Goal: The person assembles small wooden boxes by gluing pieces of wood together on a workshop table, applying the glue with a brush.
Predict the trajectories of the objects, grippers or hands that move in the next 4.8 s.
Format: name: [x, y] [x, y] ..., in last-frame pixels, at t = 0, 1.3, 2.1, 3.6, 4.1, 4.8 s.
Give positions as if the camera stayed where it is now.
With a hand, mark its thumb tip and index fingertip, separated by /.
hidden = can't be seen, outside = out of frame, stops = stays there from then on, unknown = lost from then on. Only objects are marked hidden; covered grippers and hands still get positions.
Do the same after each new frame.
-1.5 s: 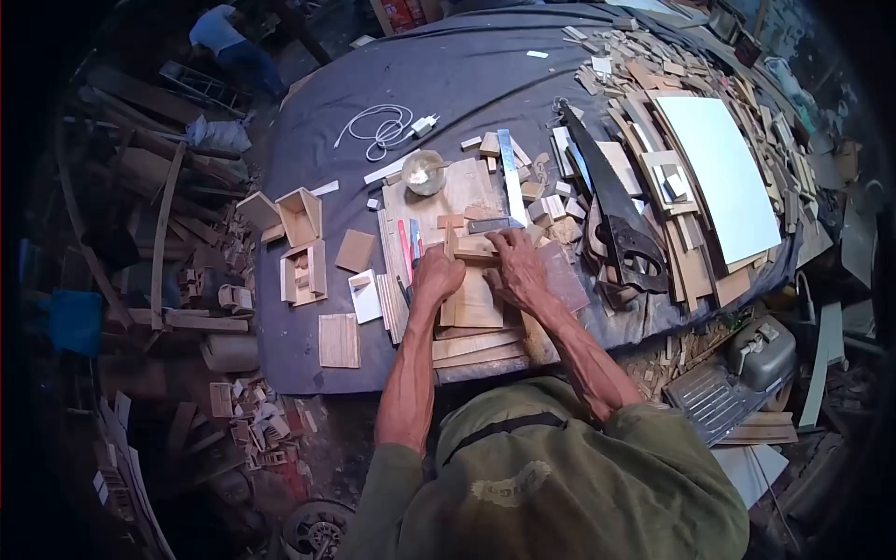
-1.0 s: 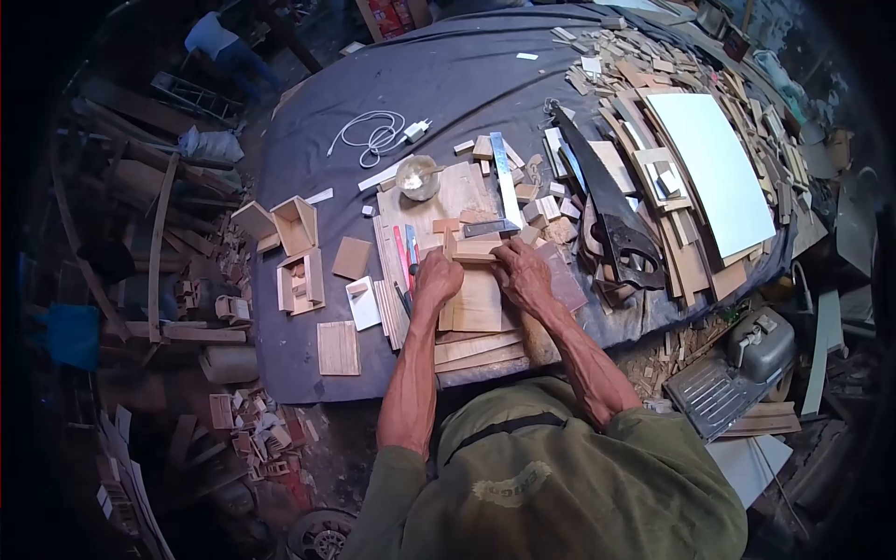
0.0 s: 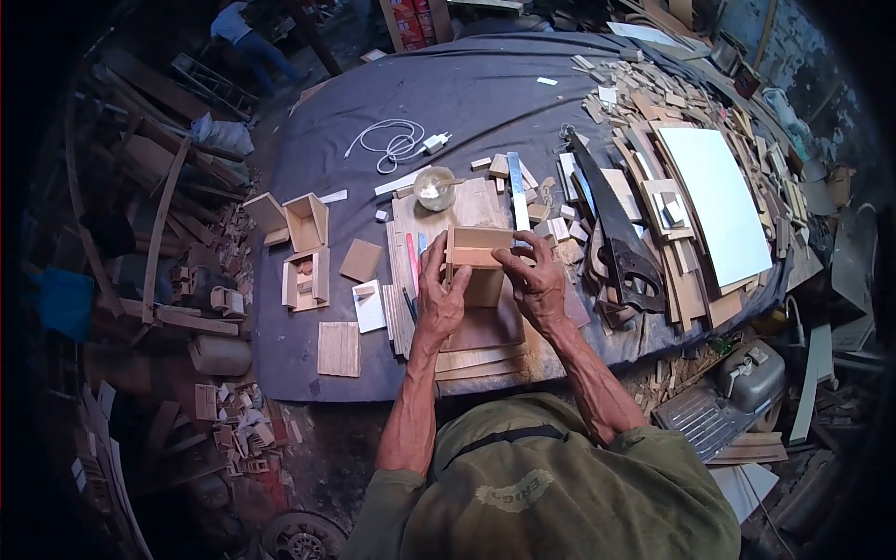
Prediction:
L-shaped wooden box assembly: [479, 277] [480, 282] [459, 326] [470, 263] [473, 263] [486, 271]
small wooden end panel: [476, 258] [477, 253] [488, 283] [507, 278] [498, 282] [508, 287]
left hand: [467, 267]/[443, 234] [473, 274]/[452, 238] [472, 260]/[482, 271] [424, 260]/[455, 248] [454, 276]/[461, 252] [478, 272]/[479, 246]
right hand: [511, 267]/[498, 252] [512, 261]/[503, 246] [500, 297]/[511, 294] [505, 296]/[505, 288] [501, 294]/[500, 288] [501, 295]/[508, 283]

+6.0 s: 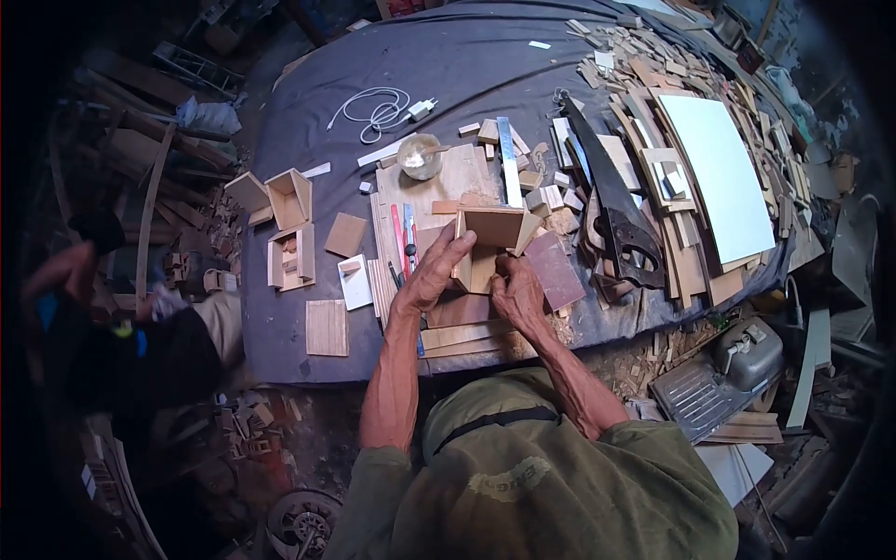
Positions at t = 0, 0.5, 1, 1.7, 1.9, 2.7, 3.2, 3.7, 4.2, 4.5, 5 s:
L-shaped wooden box assembly: [486, 245] [483, 243] [486, 238] [440, 245] [441, 243] [452, 242] [454, 245] stops
small wooden end panel: [503, 266] [502, 268] [502, 266] [482, 263] [492, 257] hidden hidden [612, 269] stops
large dark hand saw: [616, 197] [616, 197] [616, 197] [616, 197] [616, 197] [616, 197] [613, 186] [677, 173] [689, 164] stops
left hand: [468, 232]/[476, 220] [469, 235]/[475, 220] [466, 237]/[468, 211] [416, 255]/[420, 221] [412, 252]/[413, 219] [431, 261]/[425, 241] [437, 262]/[426, 241] [439, 259]/[409, 248] [446, 259]/[405, 257] [448, 262]/[407, 264] [447, 267]/[393, 254]
right hand: [500, 278]/[503, 260] [488, 283]/[502, 260] [478, 294]/[476, 274] [479, 279]/[487, 265] [489, 277]/[494, 263] [598, 259]/[616, 239] [614, 265]/[628, 260] [677, 244]/[690, 238] [692, 228]/[702, 224] [689, 228]/[700, 223] [654, 204]/[667, 195]

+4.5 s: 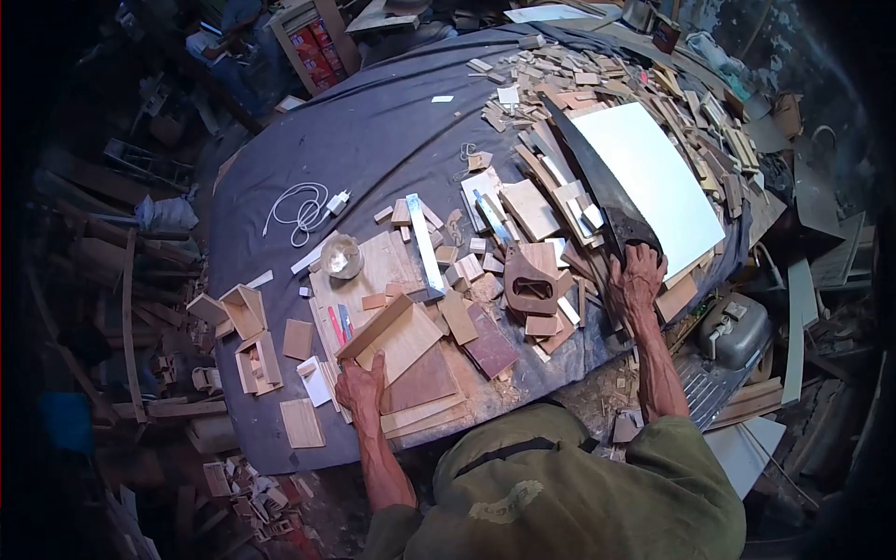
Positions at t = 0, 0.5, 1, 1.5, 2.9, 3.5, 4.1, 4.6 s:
white-faced wooden board: [483, 196] [483, 196] [483, 196] [479, 193] [452, 309] [417, 318] stops
left hand: [382, 357]/[350, 364] [382, 361]/[334, 359] [384, 370]/[336, 364] [364, 364]/[331, 359] [358, 348]/[344, 324] [374, 326]/[384, 304] [390, 314]/[411, 295] [394, 318]/[411, 309]
right hand: [615, 261]/[627, 252] [566, 256]/[578, 241] [498, 222]/[506, 194] [484, 212]/[483, 196] [461, 322]/[461, 303] [436, 337]/[434, 317] [439, 342]/[437, 319] [434, 337]/[436, 325]

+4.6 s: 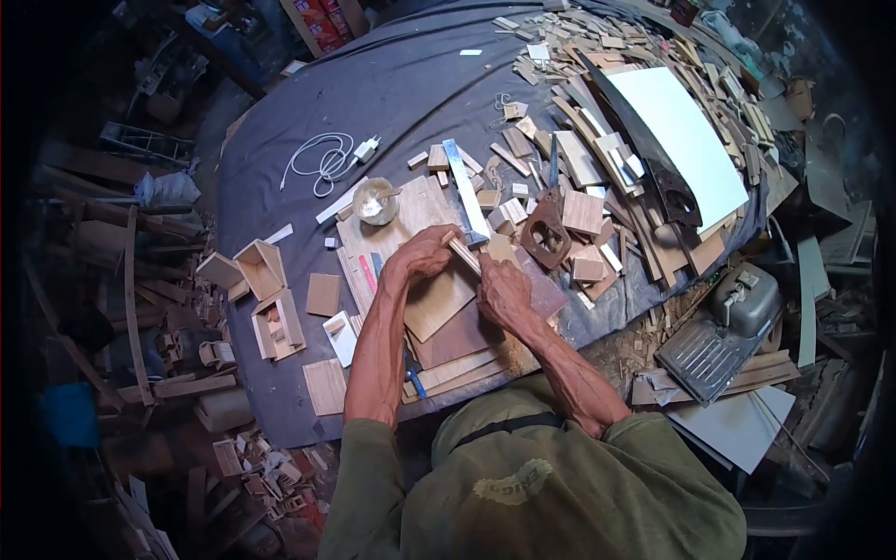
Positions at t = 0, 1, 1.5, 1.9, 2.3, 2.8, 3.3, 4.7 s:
small saw with brown wooden handle: [546, 232] [546, 232] [543, 227] [518, 208] [515, 197] stops
white-faced wooden board: [466, 258] [479, 266] [487, 274] [486, 276] [488, 277] [487, 276] [487, 275] [479, 267]
left hand: [442, 261]/[459, 251] [477, 247]/[464, 247] [475, 246]/[461, 246] [475, 246]/[461, 250] [476, 247]/[461, 247] [475, 247]/[462, 247] [476, 247]/[460, 242] [614, 215]/[611, 177]
right hand: [484, 281]/[486, 268] [479, 274]/[496, 250] [558, 245]/[574, 241] [540, 218]/[548, 217] [587, 214]/[590, 206] [614, 217]/[624, 213] [621, 216]/[628, 212] [651, 250]/[661, 236]

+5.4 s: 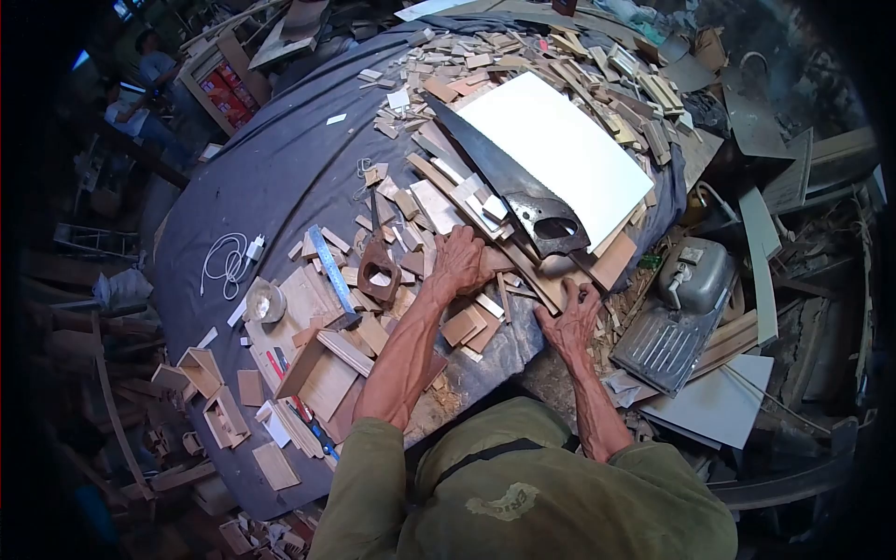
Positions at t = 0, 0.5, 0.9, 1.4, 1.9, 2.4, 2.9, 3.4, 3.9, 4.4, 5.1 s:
L-shaped wooden box assembly: [318, 374] [318, 374] [318, 374] [318, 374] [305, 383] [320, 379] [322, 375] [321, 376] [326, 376] [324, 380] [335, 365]
white-faced wooden board: [346, 351] [346, 351] [346, 351] [346, 351] [346, 351] [346, 351] [346, 351] [346, 351] [338, 369] [335, 372] [387, 360]
brown rectangular wood piece: [493, 260] [465, 275] [396, 368] [334, 399] [324, 380] [329, 376] [329, 375] [329, 377] [327, 379] [330, 379] [374, 362]
left hand: [489, 276]/[477, 255] [452, 275]/[440, 265] [369, 346]/[364, 350] [329, 423]/[321, 410] [291, 412]/[284, 399] [295, 383]/[288, 356] [294, 370]/[302, 359] [300, 366]/[301, 359] [301, 369]/[303, 354] [299, 368]/[303, 354] [304, 374]/[300, 352]
right hand: [544, 308]/[569, 282] [523, 319]/[545, 293] [409, 379]/[418, 366] [349, 413]/[354, 404] [337, 395]/[339, 383] [350, 399]/[354, 385] [353, 398]/[354, 388] [351, 401]/[354, 386] [357, 393]/[365, 369] [353, 404]/[351, 383] [375, 393]/[397, 371]

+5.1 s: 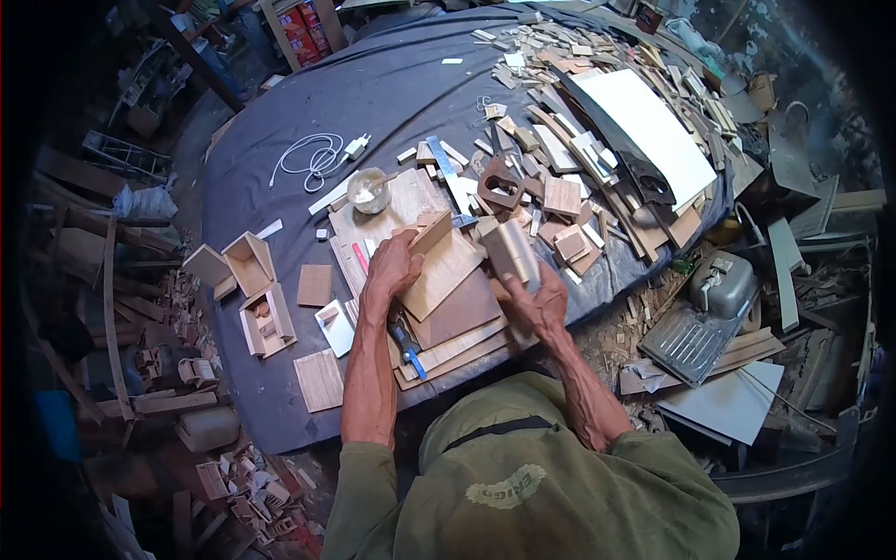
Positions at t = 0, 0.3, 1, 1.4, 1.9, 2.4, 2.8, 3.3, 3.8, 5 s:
L-shaped wooden box assembly: [438, 265] [438, 263] [430, 265] [431, 265] [438, 267] [434, 278] [435, 274] [433, 273] [433, 268] [434, 245]
white-faced wooden board: [519, 252] [544, 215] [551, 227] stops
brown rectangular wood piece: [501, 255] [530, 222] stops
square plywood block: [563, 197] [563, 197] [565, 191] [582, 185] [471, 235] [462, 233] [463, 233] [464, 233] [463, 234] [457, 268]
left hand: [417, 258]/[415, 236] [401, 269]/[394, 248] [396, 274]/[384, 259] [396, 277]/[386, 262] [424, 246]/[421, 226] [441, 236]/[437, 213] [445, 217]/[442, 215] [446, 215]/[441, 221] [429, 241]/[411, 217] [398, 228]/[415, 223]
right hand: [509, 278]/[527, 264] [533, 237]/[551, 236] [567, 213]/[574, 182] [602, 187]/[582, 184] [480, 254]/[488, 246] [472, 260]/[476, 233] [473, 261]/[475, 235] [474, 259]/[475, 235] [473, 256]/[479, 237] [474, 261]/[476, 243]

